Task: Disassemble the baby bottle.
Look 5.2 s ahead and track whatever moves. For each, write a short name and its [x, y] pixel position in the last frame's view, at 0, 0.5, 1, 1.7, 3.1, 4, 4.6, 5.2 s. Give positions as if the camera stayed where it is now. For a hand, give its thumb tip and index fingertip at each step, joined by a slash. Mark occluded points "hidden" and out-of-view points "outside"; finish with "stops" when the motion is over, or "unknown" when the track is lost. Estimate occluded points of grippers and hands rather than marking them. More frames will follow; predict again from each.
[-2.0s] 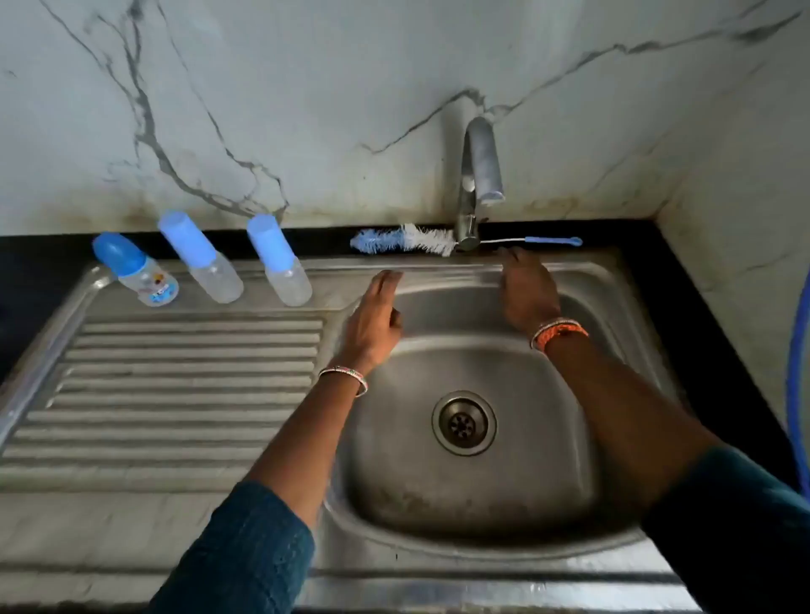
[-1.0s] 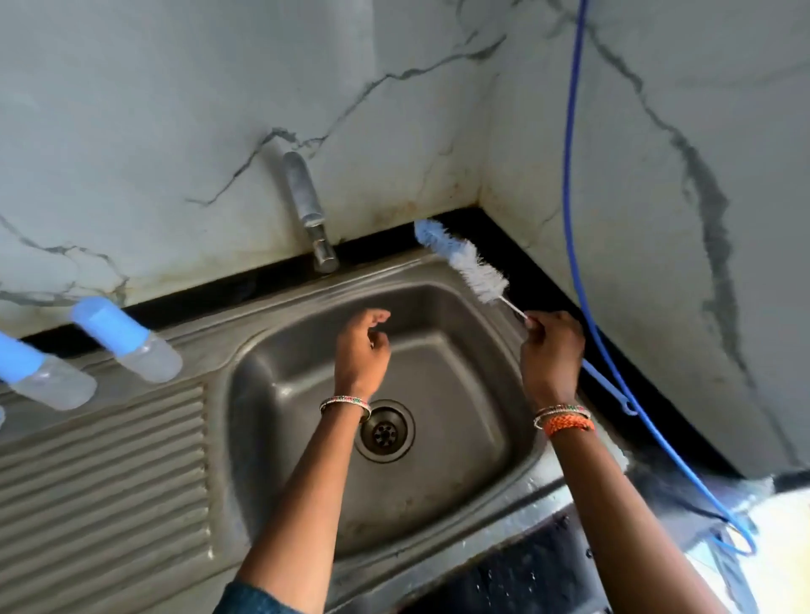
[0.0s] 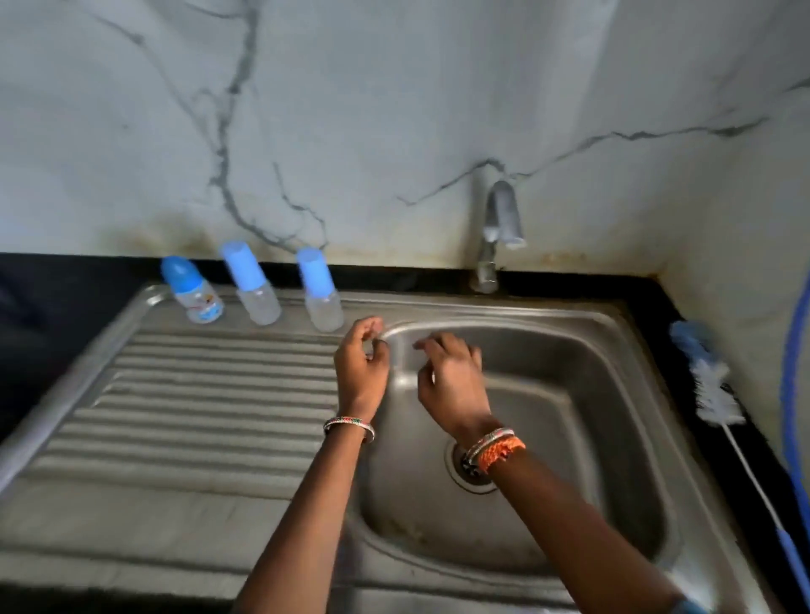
clear baby bottle body: [324, 311] [331, 314] [383, 358] [388, 426] [439, 454] [450, 386] [459, 400] [444, 425]
blue bottle cover cap: [313, 268] [311, 265] [408, 325] [462, 367] [551, 505] stops
blue bottle screw ring: [319, 290] [352, 313] [394, 342] [404, 372] [462, 411] [494, 351] [507, 365] [490, 394]
clear bottle nipple: hidden hidden hidden [417, 356] [480, 398] [519, 347] [533, 360] [514, 389]
left hand: [377, 342]/[383, 323] [310, 302]/[293, 286] [410, 349]/[384, 322] [422, 397]/[427, 383] [484, 429]/[471, 418] [429, 390]/[428, 381] [446, 398]/[440, 397] [432, 400]/[448, 430]
right hand: [430, 372]/[416, 352] [295, 273]/[309, 259] [396, 288]/[412, 324] [450, 340]/[447, 351] [498, 416]/[519, 412] [472, 334]/[477, 356] [489, 344]/[496, 374] [472, 390]/[474, 414]

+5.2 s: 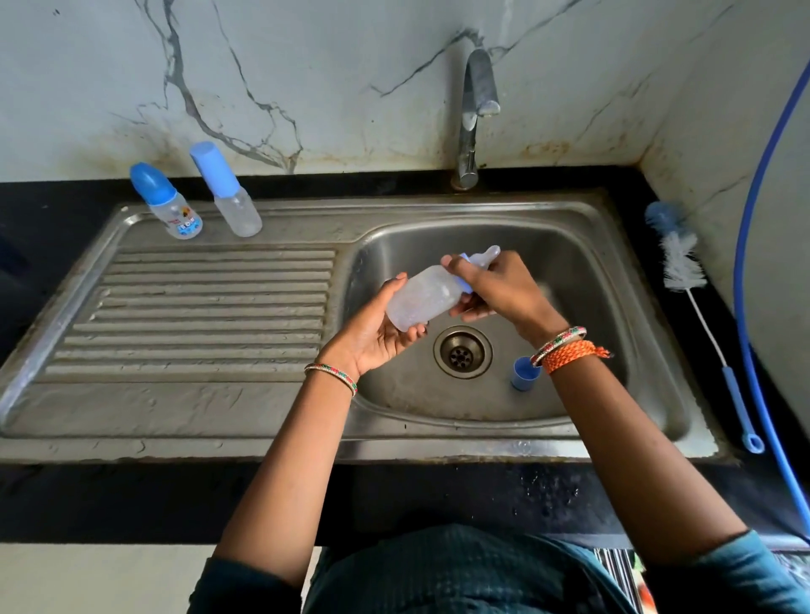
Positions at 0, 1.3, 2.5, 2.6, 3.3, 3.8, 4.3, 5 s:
clear baby bottle body: [423, 297] [427, 375] stops
blue bottle screw ring: [466, 273] hidden [452, 268] [458, 264] [477, 256] [488, 231] [499, 218] [459, 268]
clear bottle nipple: [486, 257] hidden [464, 261] [467, 260] [484, 247] [494, 225] hidden hidden
left hand: [409, 276]/[427, 306] [370, 314]/[385, 327] [453, 267]/[453, 264] [456, 266]/[458, 260] [472, 253]/[476, 257] [480, 236]/[488, 228] [493, 226]/[500, 210] [447, 280]/[451, 258]
right hand: [445, 258]/[449, 284] [419, 387]/[418, 368] [455, 264]/[448, 251] [458, 260]/[454, 246] [487, 254]/[474, 242] [483, 231]/[496, 212] [495, 218]/[503, 199] [463, 261]/[456, 259]

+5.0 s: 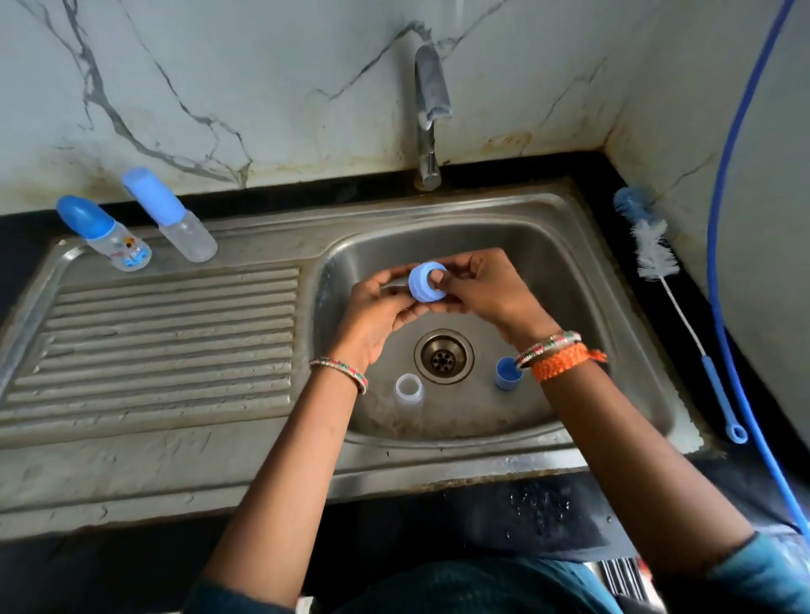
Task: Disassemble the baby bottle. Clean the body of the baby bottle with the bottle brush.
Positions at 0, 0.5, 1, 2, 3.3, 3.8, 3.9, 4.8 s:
blue and white bottle brush: [673, 300] [673, 300] [673, 300] [673, 300] [505, 229] [487, 216] [487, 215] [483, 234]
clear baby bottle body: [409, 391] [409, 391] [409, 391] [436, 305] [394, 259] [264, 224] [263, 225] [323, 227]
blue bottle screw ring: [428, 281] [408, 292] [419, 285] [423, 297] stops
clear bottle nipple: hidden [392, 309] [387, 319] hidden [388, 334] stops
left hand: [417, 294]/[419, 269] [393, 319]/[395, 306] [392, 330]/[386, 323] [403, 299]/[409, 328] [384, 235]/[401, 249] [247, 188]/[264, 201] [244, 193]/[265, 204] [332, 191]/[325, 214]
right hand: [432, 275]/[424, 272] [413, 295]/[422, 300] [425, 297]/[431, 296] [435, 318]/[438, 288] [528, 244]/[519, 241] [514, 221]/[505, 219] [516, 220]/[505, 218] [516, 243]/[496, 238]

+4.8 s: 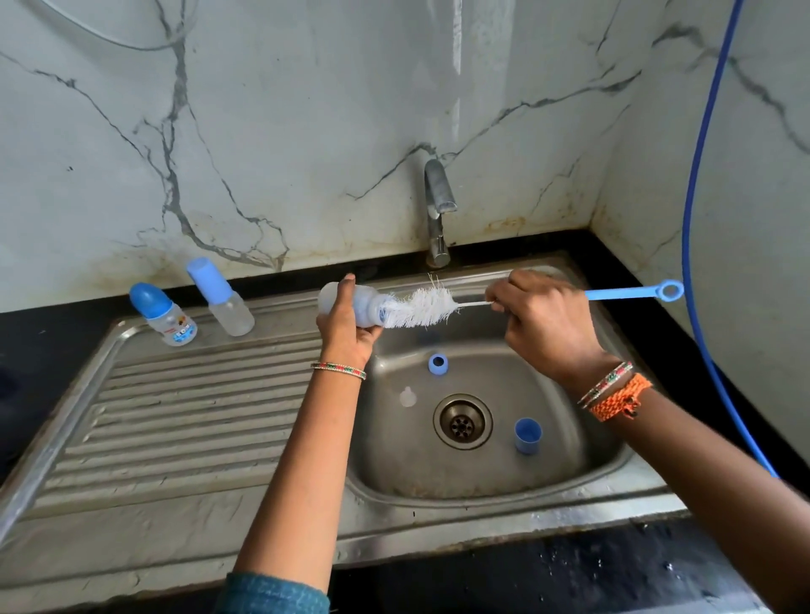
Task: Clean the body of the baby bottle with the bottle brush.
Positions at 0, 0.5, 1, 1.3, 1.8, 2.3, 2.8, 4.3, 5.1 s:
blue and white bottle brush: [487, 303] [457, 347] [452, 299] [451, 305] [453, 318] [449, 310] [447, 317] [451, 321] [436, 351]
clear baby bottle body: [351, 304] [340, 283] [310, 299] [312, 310] [308, 302] [304, 298] [303, 298] [315, 306] [311, 317]
left hand: [359, 274]/[352, 293] [342, 257]/[330, 270] [312, 276]/[298, 299] [314, 285]/[306, 309] [309, 276]/[302, 299] [302, 271]/[295, 294] [302, 275]/[294, 293] [309, 282]/[324, 295] [294, 294]/[311, 302]
right hand: [516, 307]/[498, 304] [476, 350]/[456, 363] [519, 292]/[519, 296] [531, 295]/[516, 285] [522, 334]/[535, 321] [528, 316]/[533, 310] [513, 340]/[522, 338] [523, 330]/[522, 342] [500, 351]/[497, 373]

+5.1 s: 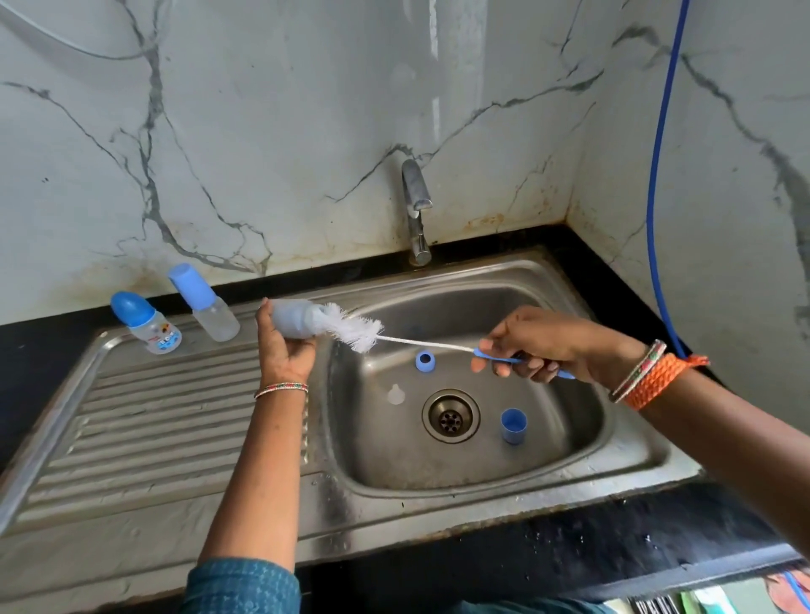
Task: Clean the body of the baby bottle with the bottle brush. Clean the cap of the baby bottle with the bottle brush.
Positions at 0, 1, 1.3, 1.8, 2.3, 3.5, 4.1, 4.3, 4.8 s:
blue and white bottle brush: [418, 343] [438, 331] [432, 344] [432, 339] [431, 328] [507, 340] [450, 291] [447, 296] [424, 294]
clear baby bottle body: [295, 318] [318, 334] [313, 337] [309, 331] [311, 324] [291, 326] [406, 403] hidden hidden
left hand: [277, 294]/[294, 303] [297, 311]/[306, 321] [295, 315]/[304, 325] [289, 306]/[300, 317] [289, 300]/[304, 314] [276, 305]/[295, 316] [402, 424]/[404, 366] [392, 423]/[400, 412] [421, 380]/[425, 368]
right hand: [477, 339]/[475, 360] [510, 331]/[509, 333] [490, 331]/[503, 343] [486, 343]/[498, 364] [502, 339]/[497, 344] [581, 363]/[566, 363] [500, 324]/[488, 320] [498, 325]/[485, 323] [477, 312]/[471, 310]

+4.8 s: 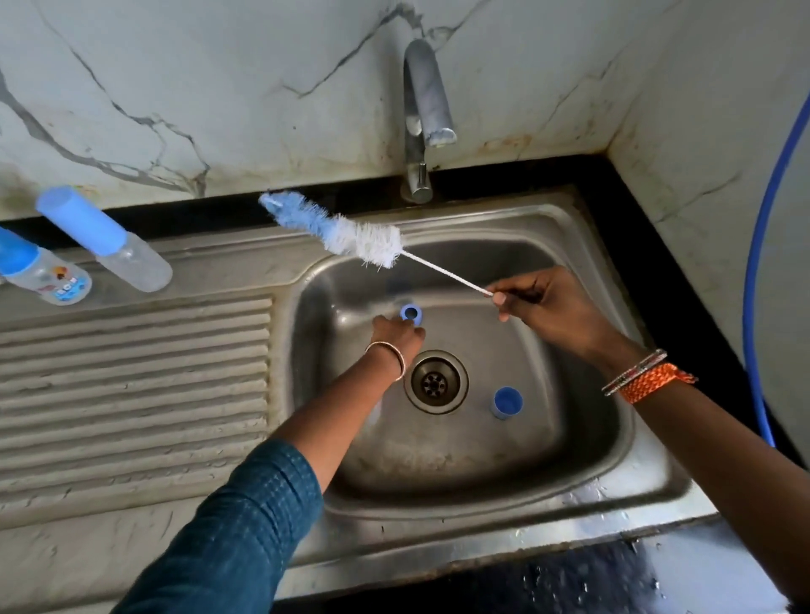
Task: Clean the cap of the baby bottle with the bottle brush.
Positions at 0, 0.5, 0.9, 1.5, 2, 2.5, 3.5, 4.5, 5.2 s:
blue and white bottle brush: [424, 262] [404, 262] [425, 255] [501, 356] [522, 358] [495, 352] [482, 358] [469, 385] [460, 331]
blue bottle screw ring: [410, 313] [419, 320] [403, 278] [256, 292] [291, 293] [284, 286] [269, 283] [258, 274] [239, 268]
left hand: [406, 347]/[412, 330] [411, 317]/[418, 311] [401, 281]/[394, 274] [235, 289]/[263, 291] [274, 289]/[292, 297] [263, 281]/[284, 286] [250, 282]/[274, 287] [232, 278]/[254, 278] [236, 260]/[241, 261]
right hand: [493, 295]/[484, 289] [475, 281]/[466, 277] [495, 299]/[491, 284] [593, 398]/[611, 405] [678, 372]/[649, 364] [610, 382]/[619, 386] [571, 377]/[575, 394] [564, 381]/[569, 430] [615, 372]/[581, 345]

